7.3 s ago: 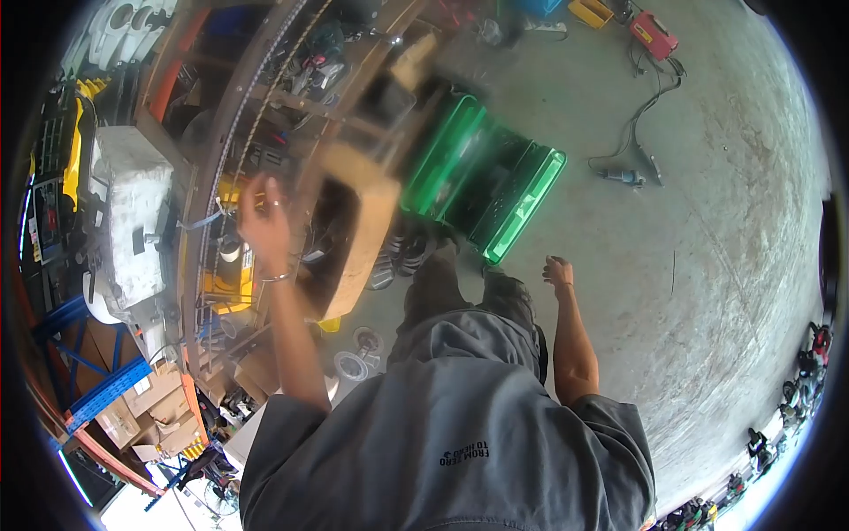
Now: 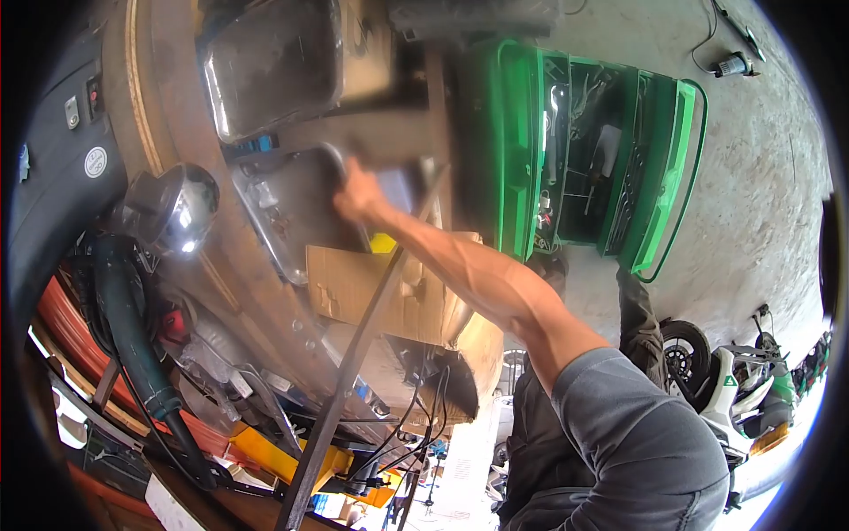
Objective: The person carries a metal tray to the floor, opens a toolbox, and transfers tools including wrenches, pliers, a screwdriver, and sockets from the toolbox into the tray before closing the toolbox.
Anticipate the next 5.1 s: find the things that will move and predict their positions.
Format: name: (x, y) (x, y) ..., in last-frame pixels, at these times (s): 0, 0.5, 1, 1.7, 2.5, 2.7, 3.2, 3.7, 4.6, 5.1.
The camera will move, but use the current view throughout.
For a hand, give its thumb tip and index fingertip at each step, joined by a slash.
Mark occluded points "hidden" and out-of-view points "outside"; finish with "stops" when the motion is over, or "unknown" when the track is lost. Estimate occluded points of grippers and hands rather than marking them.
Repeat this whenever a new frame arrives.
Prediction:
metal tray: hidden hidden (479, 104) (714, 309) (721, 371) (720, 372) (718, 367) (712, 379) (718, 339) (714, 367)
small clear plastic parts bag: hidden hidden (331, 119) (688, 273) (690, 367) (692, 369) (677, 379) (661, 388) (694, 311) (699, 401)
blue and gold brake lever: hidden hidden hidden (730, 296) (729, 362) (730, 361) (723, 367) (721, 379) (738, 323) (725, 354)
round metal bearing ring: hidden hidden hidden (623, 317) (679, 417) (687, 434) hidden hidden (618, 509) (623, 497)
round metal bearing ring: hidden hidden (385, 40) (744, 244) (738, 329) (741, 327) (745, 374) (741, 376) (624, 505) hidden

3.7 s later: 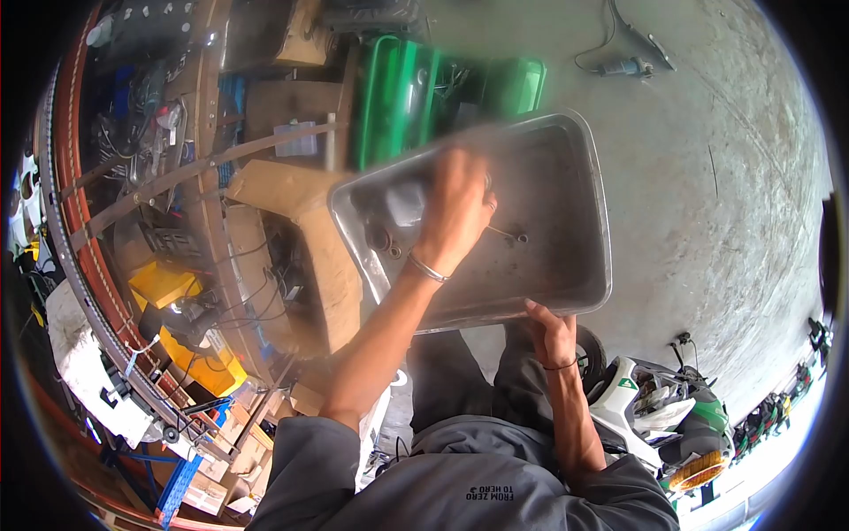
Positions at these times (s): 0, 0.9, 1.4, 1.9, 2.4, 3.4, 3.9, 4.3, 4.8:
metal tray: (488, 228) (499, 201) (486, 214) (476, 215) (484, 205) (491, 182) (465, 183) (452, 188) (465, 198)
small clear plastic parts bag: (405, 203) (453, 162) (419, 185) (426, 237) (392, 273) (320, 219) (293, 231) (292, 219) (380, 214)
blue and gold brake lever: (504, 234) (520, 184) (493, 198) (487, 199) (496, 190) (507, 166) (478, 167) (464, 171) (479, 185)
round metal bearing ring: hidden (328, 276) (344, 279) (359, 282) (373, 284) hidden hidden hidden hidden
round metal bearing ring: (486, 182) (334, 272) hidden hidden hidden hidden hidden hidden hidden
left hand: (488, 197)/(481, 161) (301, 275)/(327, 265) (418, 209)/(402, 165) (431, 257)/(409, 223) (397, 287)/(390, 257) (305, 221)/(320, 222) (277, 247)/(298, 211) (290, 214)/(304, 196) (394, 222)/(376, 200)
right hand: (532, 307)/(539, 282) (556, 287)/(554, 268) (541, 290)/(544, 268) (533, 291)/(536, 269) (538, 282)/(538, 265) (544, 267)/(537, 263) (516, 265)/(508, 261) (506, 269)/(500, 266) (515, 274)/(521, 256)

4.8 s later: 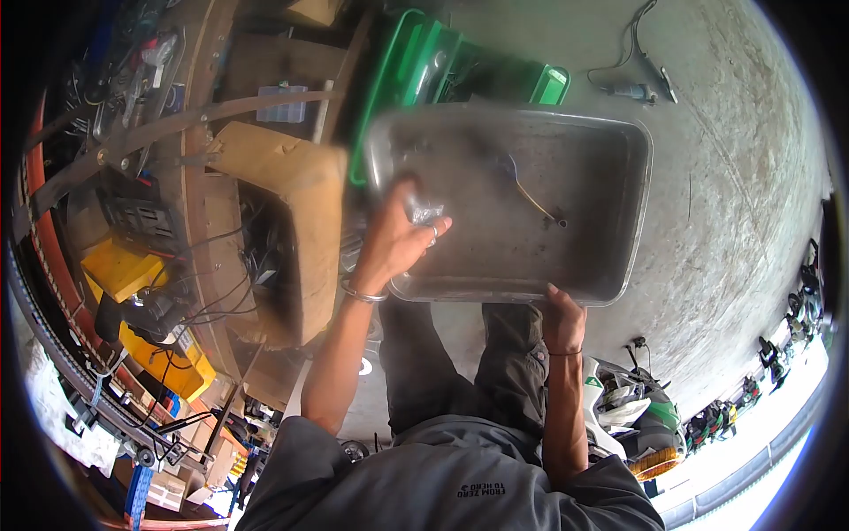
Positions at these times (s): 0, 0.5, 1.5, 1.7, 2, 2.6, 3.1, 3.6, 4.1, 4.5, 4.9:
metal tray: (509, 204) (515, 212) (530, 216) (546, 215) (558, 216) (563, 231) (552, 235) (549, 229) (541, 231) (548, 232) (549, 229)
small clear plastic parts bag: (424, 210) (451, 217) (577, 318) (589, 319) (588, 318) (506, 179) (496, 182) (492, 173) (482, 182) (484, 191) (451, 230)
blue and gold brake lever: (527, 194) (531, 202) (546, 209) (565, 209) (574, 210) (571, 222) (557, 229) (552, 220) (542, 224) (551, 225) (562, 216)
left hand: (446, 223)/(415, 192) (479, 232)/(461, 222) (599, 341)/(597, 310) (609, 344)/(608, 313) (608, 339)/(605, 309) (504, 186)/(506, 159) (492, 196)/(487, 171) (500, 178)/(490, 164) (491, 190)/(478, 171) (493, 196)/(481, 177) (478, 229)/(463, 216)
right hand: (555, 288)/(558, 270) (555, 299)/(558, 274) (561, 308)/(551, 299) (573, 306)/(560, 299) (576, 304)/(568, 301) (583, 314)/(589, 296) (581, 317)/(586, 297) (580, 313)/(583, 294) (574, 317)/(578, 296) (584, 314)/(585, 296) (586, 299)/(584, 287)

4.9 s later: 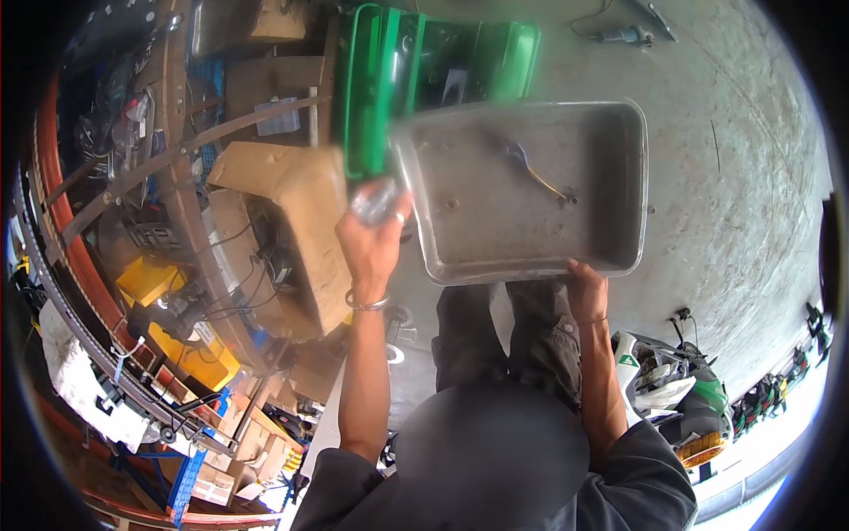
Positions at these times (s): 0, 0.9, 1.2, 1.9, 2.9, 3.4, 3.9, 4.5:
metal tray: (523, 190) (621, 116) (583, 100) (572, 106) stops
small clear plastic parts bag: (377, 203) (513, 193) (554, 141) (552, 130) (550, 115) (559, 127) stops
blue and gold brake lever: (535, 173) (576, 105) (582, 93) (566, 94) (566, 94) (572, 97) (579, 101) (594, 110)
left hand: (405, 198)/(391, 188) (539, 182)/(530, 181) (566, 140)/(558, 135) (563, 146)/(561, 141) (562, 130)/(558, 127) (543, 134)/(542, 121) (544, 157)/(541, 146) (538, 152)/(532, 143)
right hand: (578, 265)/(576, 251) (670, 135)/(667, 131) (624, 101)/(621, 100) (618, 114)/(617, 113) (592, 162)/(592, 152) (580, 105)/(576, 95) (578, 105)/(576, 101) (601, 124)/(596, 124)

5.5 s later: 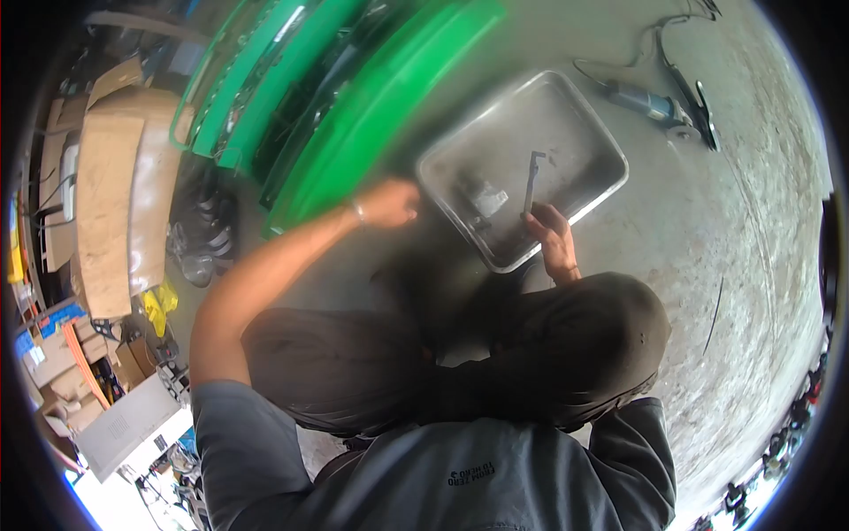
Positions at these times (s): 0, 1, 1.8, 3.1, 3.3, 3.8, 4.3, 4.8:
blue and gold brake lever: (531, 183) (496, 210) stops
silver combination wrench: hidden hidden hidden hidden hidden hidden (239, 210) (261, 266)
left hand: (415, 215)/(417, 198) (342, 172)/(325, 189) (296, 168)/(295, 168) (324, 168)/(325, 163) (322, 169)/(324, 164) (320, 168)/(320, 167) (203, 189)/(214, 185) (230, 225)/(241, 222)
right hand: (529, 217)/(525, 210) (476, 123)/(477, 94) (360, 97)/(361, 89) (346, 107)/(350, 106) (340, 113)/(346, 110) (348, 94)/(347, 91) (305, 7)/(304, 14) (342, 134)/(341, 129)

